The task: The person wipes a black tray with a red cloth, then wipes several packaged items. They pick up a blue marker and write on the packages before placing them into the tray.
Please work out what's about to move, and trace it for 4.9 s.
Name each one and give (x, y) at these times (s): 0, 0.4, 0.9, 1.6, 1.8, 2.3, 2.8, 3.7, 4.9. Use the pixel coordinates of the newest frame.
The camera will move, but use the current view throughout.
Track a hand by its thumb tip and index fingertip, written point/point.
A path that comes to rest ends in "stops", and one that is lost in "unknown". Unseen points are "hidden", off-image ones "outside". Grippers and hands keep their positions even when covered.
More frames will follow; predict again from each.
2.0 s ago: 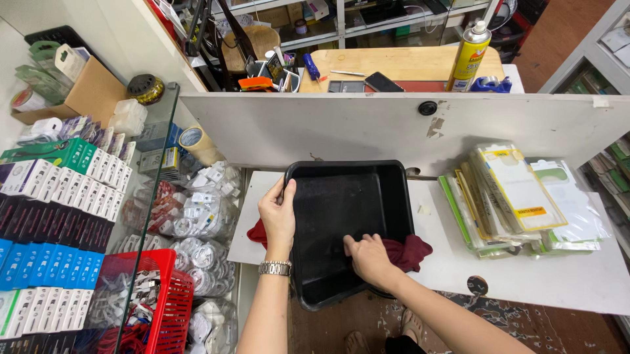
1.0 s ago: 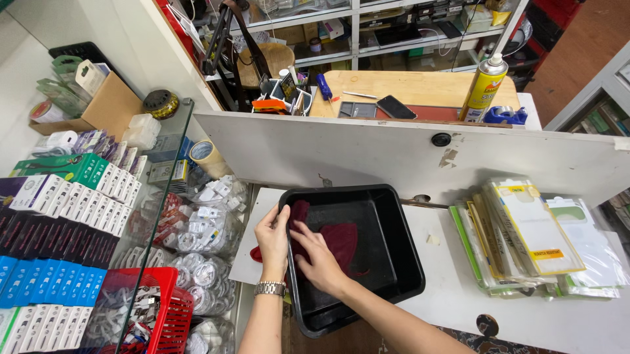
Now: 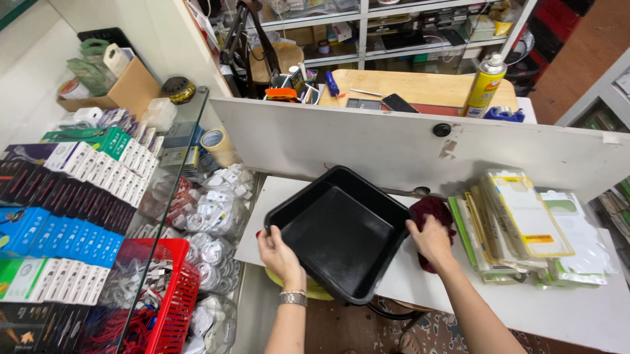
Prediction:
black plastic tray: (338, 234) (366, 239) (360, 236) (358, 235) (358, 235) (361, 230) (359, 227) (315, 227) (339, 237)
red cloth: (261, 236) (261, 236) (285, 215) (352, 211) (350, 202) (346, 164) (296, 172) (312, 244) (431, 279)
left hand: (273, 228)/(273, 225) (289, 254)/(289, 263) (286, 238)/(280, 238) (293, 235)/(291, 234) (306, 245)/(299, 238) (307, 240)/(304, 233) (310, 251)/(306, 237) (280, 256)/(270, 239) (290, 254)/(284, 243)
right hand: (412, 222)/(427, 210) (412, 232)/(431, 203) (394, 220)/(405, 197) (352, 219)/(369, 193) (342, 248)/(345, 217) (344, 213)/(339, 194) (313, 242)/(309, 225) (324, 217)/(329, 207) (409, 221)/(391, 222)

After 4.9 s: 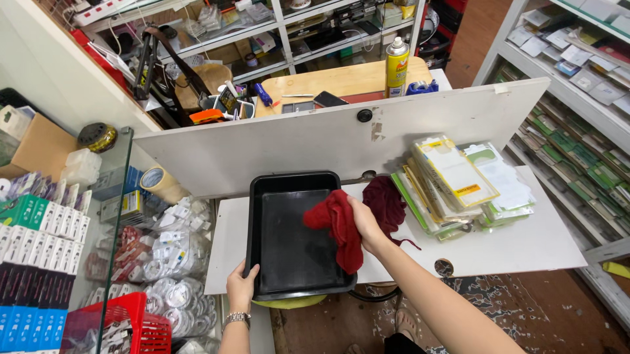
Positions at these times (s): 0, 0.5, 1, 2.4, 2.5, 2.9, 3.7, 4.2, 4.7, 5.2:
red cloth: (338, 226) (387, 198) (466, 165) (416, 164) (411, 175) (413, 174) (414, 185) (420, 190) (398, 164) (398, 163)
bunch of yellow-edged white packages: (454, 172) (454, 172) (429, 169) (380, 185) (388, 196) (380, 186) (360, 187) (367, 189) (366, 197) (380, 199)
left hand: (256, 265)/(248, 257) (336, 222)/(323, 214) (432, 161)/(414, 164) (377, 170)/(382, 165) (379, 170)/(371, 168) (382, 165)/(358, 167) (356, 179)/(381, 169) (356, 177)/(352, 180) (355, 190)/(349, 186) (359, 191)/(356, 185)
right hand: (349, 197)/(335, 203) (393, 172)/(385, 169) (462, 144)/(460, 145) (423, 144)/(404, 140) (412, 161)/(400, 147) (404, 154)/(392, 151) (424, 200)/(419, 172) (426, 181)/(410, 178) (403, 169)/(397, 151) (388, 149)/(383, 147)

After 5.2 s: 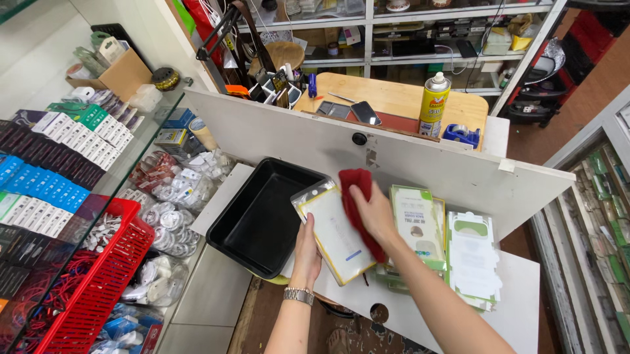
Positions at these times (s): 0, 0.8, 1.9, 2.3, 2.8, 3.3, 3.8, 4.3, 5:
red cloth: (360, 206) (321, 225) (360, 233) stops
bunch of yellow-edged white packages: (335, 231) (292, 204) (327, 245) (335, 252) (335, 241) stops
left hand: (311, 214)/(318, 207) (297, 197)/(286, 203) (336, 222)/(318, 221) (345, 225)/(333, 220) (409, 201)/(411, 208) (434, 194)/(437, 204) (476, 174)/(474, 183) (555, 144)/(543, 147) (496, 108)/(495, 110)
right hand: (349, 188)/(354, 185) (324, 251)/(328, 220) (341, 244)/(339, 235) (349, 231)/(346, 227) (422, 203)/(415, 198) (456, 202)/(446, 199) (503, 179)/(488, 178) (551, 144)/(538, 143) (496, 105)/(487, 107)

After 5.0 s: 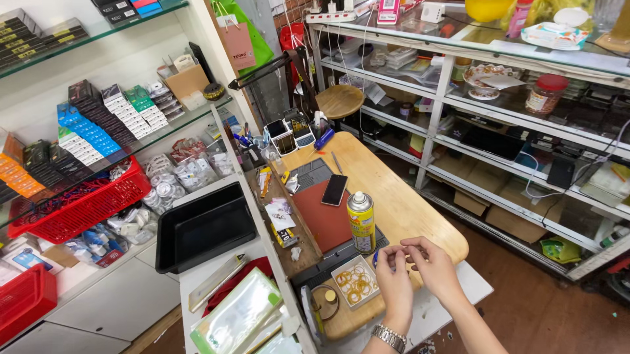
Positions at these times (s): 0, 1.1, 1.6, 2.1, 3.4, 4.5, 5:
blue marker: hidden hidden hidden (240, 126) (277, 117) (305, 152) (261, 154)
left hand: (400, 252)/(403, 253) (398, 143)/(408, 149) (346, 136)/(349, 139) (272, 140)/(269, 142) (282, 117)/(276, 120) (303, 147)/(296, 148) (258, 148)/(251, 151)
right hand: (411, 248)/(405, 244) (418, 142)/(411, 142) (359, 127)/(355, 128) (271, 134)/(268, 136) (274, 109)/(267, 112) (295, 143)/(290, 148) (243, 150)/(238, 150)

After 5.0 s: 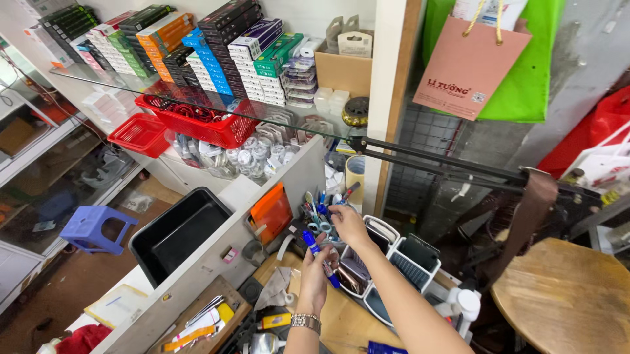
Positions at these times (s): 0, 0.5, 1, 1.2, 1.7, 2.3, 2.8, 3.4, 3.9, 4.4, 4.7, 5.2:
blue marker: (321, 260) (317, 255) (337, 298) outside outside outside outside outside outside outside outside outside
blue marker: (323, 209) (322, 203) (351, 294) outside outside outside outside outside outside outside outside outside
left hand: (326, 249)/(325, 237) (325, 244)/(324, 233) (344, 283)/(361, 277) outside outside outside outside outside outside outside outside outside
right hand: (333, 217)/(332, 209) (321, 205)/(325, 202) (350, 240)/(339, 246) (364, 320)/(346, 317) outside outside outside outside outside outside outside outside

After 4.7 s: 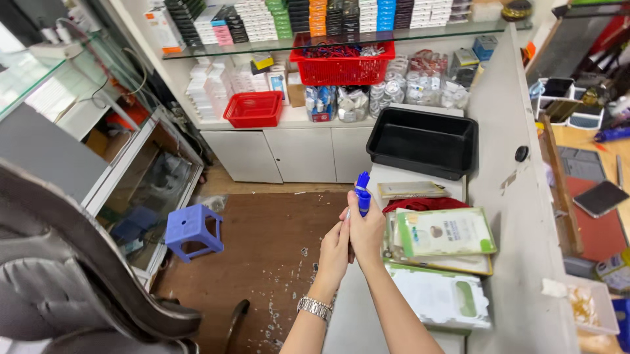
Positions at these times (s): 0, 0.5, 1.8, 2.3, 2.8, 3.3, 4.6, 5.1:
bunch of yellow-edged white packages: (413, 190) (413, 190) (413, 190) (413, 190) (413, 190) (421, 172) (405, 98) (406, 99)
blue marker: (358, 194) (347, 171) (365, 120) (392, 119) (413, 147) (396, 140) stops
blue marker: (361, 214) (353, 190) (390, 177) (407, 169) (453, 175) (432, 174) (405, 112) (405, 112)
left hand: (346, 221)/(356, 237) (336, 197)/(337, 216) (368, 134)/(374, 140) (392, 133)/(399, 140) (418, 172)/(419, 177) (393, 180)/(416, 172) (388, 107)/(399, 98) (389, 109)/(400, 100)
right hand: (351, 195)/(352, 196) (349, 172)/(347, 176) (403, 166)/(408, 170) (420, 167)/(422, 174) (456, 173)/(452, 175) (432, 164)/(439, 166) (396, 103)/(400, 103) (396, 101)/(400, 103)

